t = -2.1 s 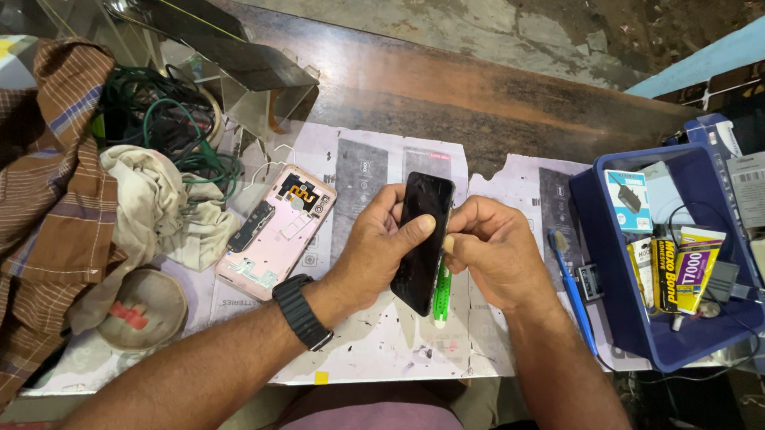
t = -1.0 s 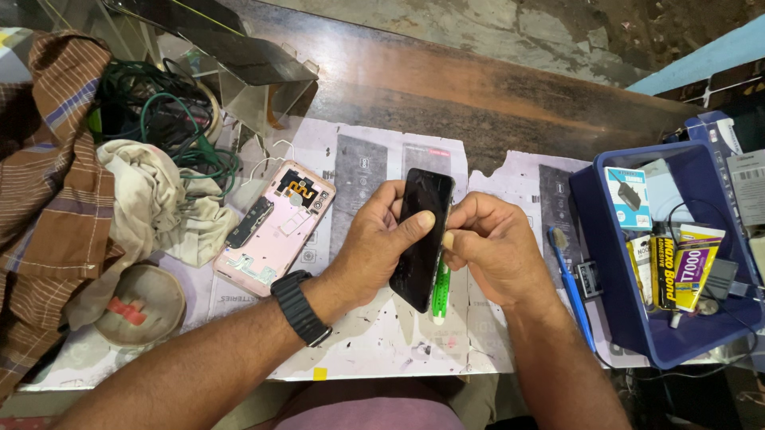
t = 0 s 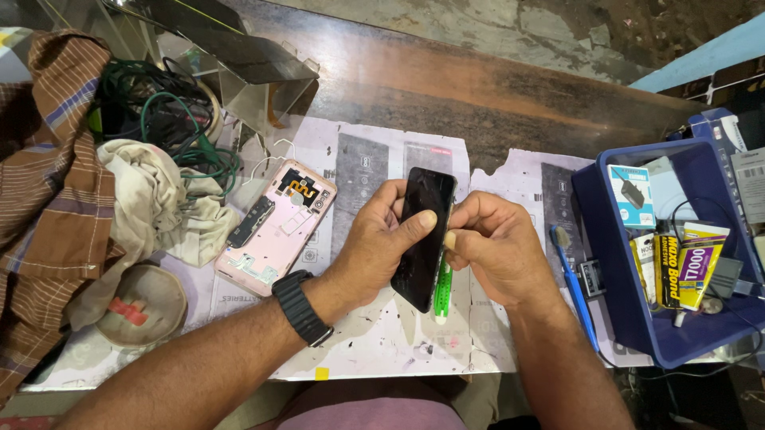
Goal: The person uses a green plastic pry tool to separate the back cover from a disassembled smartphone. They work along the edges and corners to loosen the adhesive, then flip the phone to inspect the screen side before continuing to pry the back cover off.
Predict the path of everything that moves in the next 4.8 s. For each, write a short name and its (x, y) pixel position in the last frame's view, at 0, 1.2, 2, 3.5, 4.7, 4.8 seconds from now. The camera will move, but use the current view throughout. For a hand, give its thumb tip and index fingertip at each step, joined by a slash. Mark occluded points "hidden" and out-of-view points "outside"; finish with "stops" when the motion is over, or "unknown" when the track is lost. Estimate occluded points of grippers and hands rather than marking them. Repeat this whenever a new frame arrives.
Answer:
smartphone with exposed battery: (423, 239) (423, 239) (421, 239) (418, 254) (432, 256) (432, 257)
left hand: (429, 215)/(429, 194) (428, 215)/(429, 195) (427, 216)/(427, 197) (406, 191)/(470, 231) (415, 200)/(475, 229) (415, 201)/(475, 230)
right hand: (449, 236)/(453, 230) (449, 236)/(452, 230) (448, 236)/(451, 230) (468, 216)/(475, 189) (481, 212)/(472, 211) (480, 213)/(472, 210)

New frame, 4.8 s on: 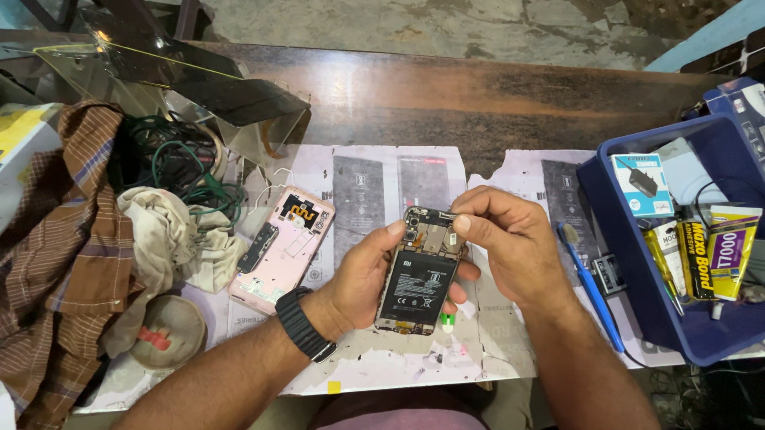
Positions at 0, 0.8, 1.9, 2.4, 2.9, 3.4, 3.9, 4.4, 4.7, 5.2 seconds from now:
smartphone with exposed battery: (420, 271) (420, 272) (412, 262) (414, 255) (423, 252) (424, 247) (427, 242) (423, 261) (411, 253) (386, 237)
left hand: (397, 218)/(461, 240) (397, 216)/(462, 245) (395, 232)/(458, 240) (379, 209)/(443, 236) (382, 220)/(453, 235) (383, 216)/(447, 240) (385, 212)/(445, 250) (412, 251)/(456, 261) (398, 264)/(438, 248) (379, 245)/(403, 222)
right hand: (463, 223)/(455, 222) (462, 224)/(455, 223) (447, 206)/(445, 215) (440, 218)/(435, 192) (449, 211)/(437, 196) (443, 208)/(431, 197) (443, 204)/(430, 194) (466, 217)/(470, 190) (522, 302)/(551, 297) outside

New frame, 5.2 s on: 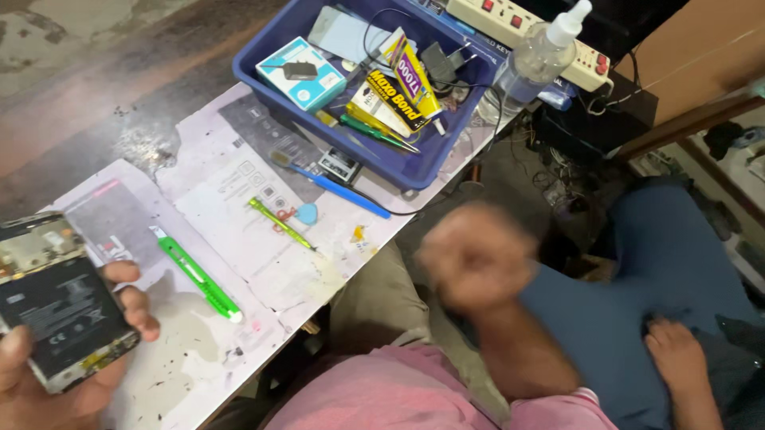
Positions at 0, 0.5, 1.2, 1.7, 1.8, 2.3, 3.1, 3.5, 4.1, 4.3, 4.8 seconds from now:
smartphone with exposed battery: (57, 301) outside (15, 276) (18, 273) (8, 278) outside (27, 289) (24, 285) (20, 289) (28, 287) (30, 293)
clear bottle with white cap: (535, 62) (567, 46) (149, 92) (137, 76) stops
black charger with cable: (440, 64) (440, 64) (440, 64) (440, 64) (440, 64) (440, 64) (390, 45) outside outside (437, 33) outside
left hand: (19, 325)/(97, 264) outside/(67, 242) outside/(71, 239) outside/(57, 228) outside/(45, 230) outside/(43, 260) outside/(37, 240) outside/(45, 240) outside/(38, 242) (0, 296)/(42, 240) (2, 298)/(56, 246)
right hand: (437, 241)/(453, 224) (493, 74)/(536, 13) (133, 107)/(147, 32) (316, 181)/(318, 163) (394, 135)/(397, 127) (437, 55)/(436, 40) (393, 57)/(388, 40) outside outside (438, 12)/(439, 13) outside

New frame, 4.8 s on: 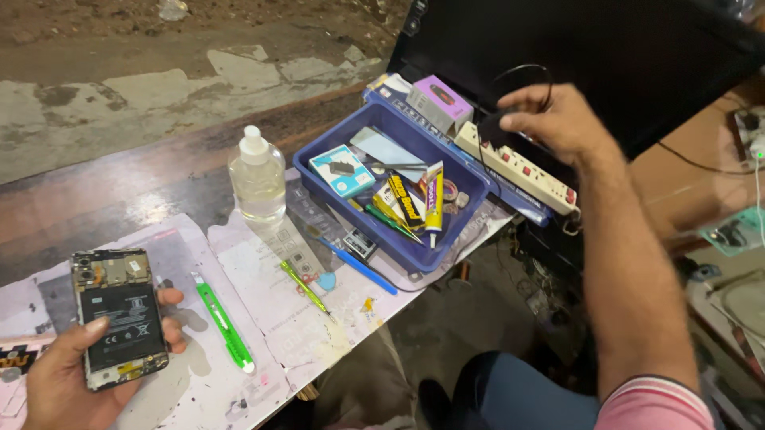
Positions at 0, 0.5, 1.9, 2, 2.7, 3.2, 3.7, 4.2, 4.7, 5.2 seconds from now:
smartphone with exposed battery: (119, 318) (107, 310) (107, 307) (109, 306) (117, 304) (101, 305) (121, 299) (113, 295) (74, 312) (183, 281)
black charger with cable: (495, 127) (543, 130) (553, 142) (552, 141) (545, 139) (540, 137) (540, 137) (540, 137) (540, 137) hidden
left hand: (102, 319)/(147, 281) (85, 319)/(135, 286) (83, 310)/(127, 287) (87, 311)/(131, 289) (96, 307)/(145, 283) (78, 311)/(127, 276) (97, 306)/(155, 270) (92, 307)/(145, 272) (66, 291)/(141, 271) (151, 280)/(231, 254)
right hand: (509, 121)/(505, 103) (553, 132)/(565, 114) (564, 142)/(570, 142) (568, 142)/(572, 142) (554, 150)/(565, 126) (480, 266)/(479, 266) (371, 256)/(364, 245) (372, 252)/(362, 239) (431, 306)/(423, 293) (339, 359)/(330, 340)

